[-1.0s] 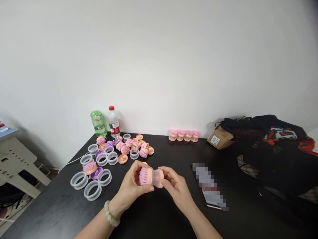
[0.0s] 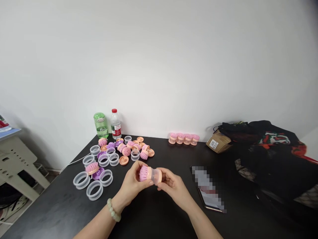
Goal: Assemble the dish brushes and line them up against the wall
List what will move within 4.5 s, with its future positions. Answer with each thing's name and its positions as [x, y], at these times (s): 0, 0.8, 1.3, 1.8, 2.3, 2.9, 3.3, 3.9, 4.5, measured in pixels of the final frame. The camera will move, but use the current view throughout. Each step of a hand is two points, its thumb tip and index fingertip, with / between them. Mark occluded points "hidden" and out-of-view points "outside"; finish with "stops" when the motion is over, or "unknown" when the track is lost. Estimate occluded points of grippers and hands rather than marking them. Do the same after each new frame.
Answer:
pink dish brush with clear body and peach cap: [151, 175] [154, 174] [153, 176] [154, 177] [155, 180] [162, 174] [162, 177] [165, 183] [165, 182]
left hand: [155, 182]/[147, 170] [150, 173]/[151, 167] [155, 183]/[151, 169] [155, 185]/[153, 169] [154, 186]/[154, 167] [158, 185]/[156, 172] [155, 181]/[154, 174] [158, 186]/[156, 183] [162, 196]/[157, 180]
right hand: [156, 182]/[155, 172] [161, 181]/[158, 171] [158, 186]/[159, 168] [157, 187]/[156, 166] [157, 189]/[154, 177] [160, 182]/[159, 171] [159, 187]/[158, 168] [164, 192]/[162, 176] [163, 192]/[163, 176]

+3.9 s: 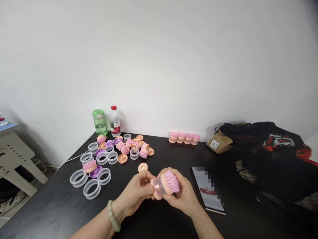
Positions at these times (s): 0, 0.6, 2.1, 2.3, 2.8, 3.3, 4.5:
pink dish brush with clear body and peach cap: [164, 184] [165, 183] [167, 169] [167, 158] [167, 137] stops
pink bristle brush head: [144, 153] [144, 153] [144, 153] [144, 153] [144, 153] [144, 153] [159, 172]
left hand: [157, 187]/[155, 184] [162, 198]/[156, 181] [155, 181]/[151, 167] [152, 180]/[149, 167] [144, 173]/[141, 160] [141, 167]/[137, 158] [139, 153]/[140, 151]
right hand: [163, 193]/[162, 176] [163, 193]/[163, 177] [163, 173]/[167, 164] [165, 161]/[168, 155] [165, 137]/[168, 135] [156, 143]/[158, 141] [160, 176]/[157, 166]

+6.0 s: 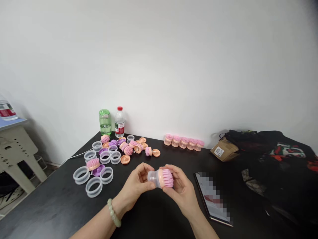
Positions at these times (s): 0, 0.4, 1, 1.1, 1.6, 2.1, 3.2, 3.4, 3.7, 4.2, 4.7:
pink bristle brush head: [165, 178] [166, 188] [167, 183] [167, 182] [167, 186] [168, 182] [160, 185] [144, 168] [137, 162] [143, 171] [146, 173]
clear plastic brush body: [154, 179] [153, 188] [155, 182] [155, 181] [154, 185] [157, 183] hidden hidden [144, 169] [153, 172] [154, 174]
round peach cap: [146, 170] [146, 170] [146, 170] [146, 170] [146, 170] [146, 170] [146, 170] [149, 170] [154, 170] [164, 170] [160, 174]
left hand: [159, 185]/[154, 173] [154, 172]/[151, 184] [159, 181]/[154, 178] [161, 189]/[155, 177] [161, 187]/[158, 181] [165, 197]/[158, 176] [158, 191]/[161, 176] [150, 177]/[148, 163] [147, 168]/[138, 157] [153, 175]/[148, 166] [156, 180]/[149, 170]
right hand: [162, 186]/[165, 167] [163, 196]/[161, 178] [164, 186]/[166, 178] [165, 186]/[166, 177] [163, 193]/[161, 177] [164, 185]/[165, 175] [158, 188]/[161, 171] [160, 177]/[159, 164] [145, 184]/[139, 173] [164, 176]/[167, 174] [161, 180]/[161, 177]

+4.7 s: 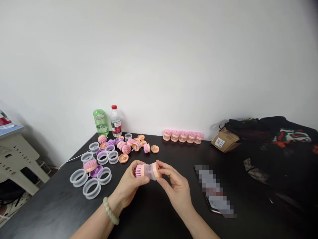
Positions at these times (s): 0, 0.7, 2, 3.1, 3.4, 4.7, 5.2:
pink bristle brush head: [141, 171] [138, 171] [145, 179] [142, 174] [144, 174] [198, 140] [197, 141]
clear plastic brush body: [150, 171] [147, 174] [155, 179] [152, 174] [153, 175] [196, 144] [195, 145]
round peach cap: [157, 171] [155, 174] [160, 179] [157, 175] [157, 176] [195, 146] [194, 147]
left hand: [152, 178]/[145, 168] [146, 166]/[143, 175] [159, 188]/[154, 175] [155, 182]/[147, 170] [155, 182]/[147, 170] [151, 197]/[160, 175] [171, 206]/[166, 206]
right hand: [157, 177]/[158, 174] [156, 181]/[154, 166] [159, 169]/[154, 177] [156, 174]/[154, 167] [156, 174]/[152, 168] [195, 143]/[200, 145] [129, 160]/[122, 156]

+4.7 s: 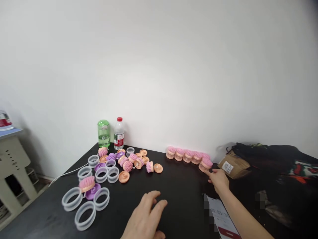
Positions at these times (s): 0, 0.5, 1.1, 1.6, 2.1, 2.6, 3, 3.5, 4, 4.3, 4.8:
clear plastic brush body: [113, 175] [113, 175] [126, 170] [151, 197] [166, 231] [149, 199] [131, 183] [135, 186] [163, 218] [162, 222] [162, 225]
round peach cap: [124, 177] [124, 177] [124, 177] [124, 177] [123, 178] [133, 187] [144, 198] stops
pink bristle brush head: [150, 167] [150, 167] [150, 167] [150, 167] [150, 167] [150, 167] [150, 167] [152, 166] [174, 208] [177, 218] [180, 224]
left hand: [153, 232]/[165, 203] outside [172, 228]/[171, 226] [151, 205]/[149, 193] outside/[163, 218] [151, 210]/[149, 187] [135, 182]/[131, 179] [141, 192]/[136, 177] [172, 233]/[167, 204] [172, 236]/[165, 211] [171, 238]/[166, 214]
right hand: [202, 165]/[207, 168] [132, 180]/[124, 175] [129, 174]/[128, 169] [154, 193]/[154, 184] [122, 185]/[122, 175] [139, 197]/[139, 195] [158, 178]/[156, 167] [154, 172]/[149, 164] [172, 221]/[172, 197] outside/[171, 202] outside/[177, 201]

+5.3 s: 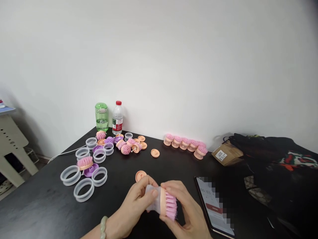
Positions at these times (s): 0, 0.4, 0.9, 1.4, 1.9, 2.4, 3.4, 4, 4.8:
clear plastic brush body: [153, 199] [158, 194] [161, 187] [158, 188] [158, 189] [158, 190] [151, 192] [135, 171] [145, 178]
round peach cap: [141, 176] [141, 176] [141, 176] [141, 176] [141, 176] [141, 176] [141, 176] [141, 176] [153, 182]
pink bristle brush head: [168, 203] [174, 196] [176, 193] [172, 194] [171, 197] [171, 195] [163, 188] [137, 163] [136, 172]
left hand: [160, 189]/[157, 195] [164, 210]/[163, 184] [159, 201]/[156, 166] [151, 181]/[155, 169] [159, 195]/[159, 180] [158, 191]/[156, 169] [163, 203]/[155, 188] [145, 171]/[138, 162] [148, 179]/[139, 166]
right hand: [162, 215]/[164, 192] [166, 202]/[165, 184] [166, 199]/[169, 180] [163, 199]/[167, 183] [162, 201]/[166, 185] [162, 201]/[169, 179] [164, 197]/[171, 176] [161, 184]/[163, 171] [156, 188]/[152, 175]

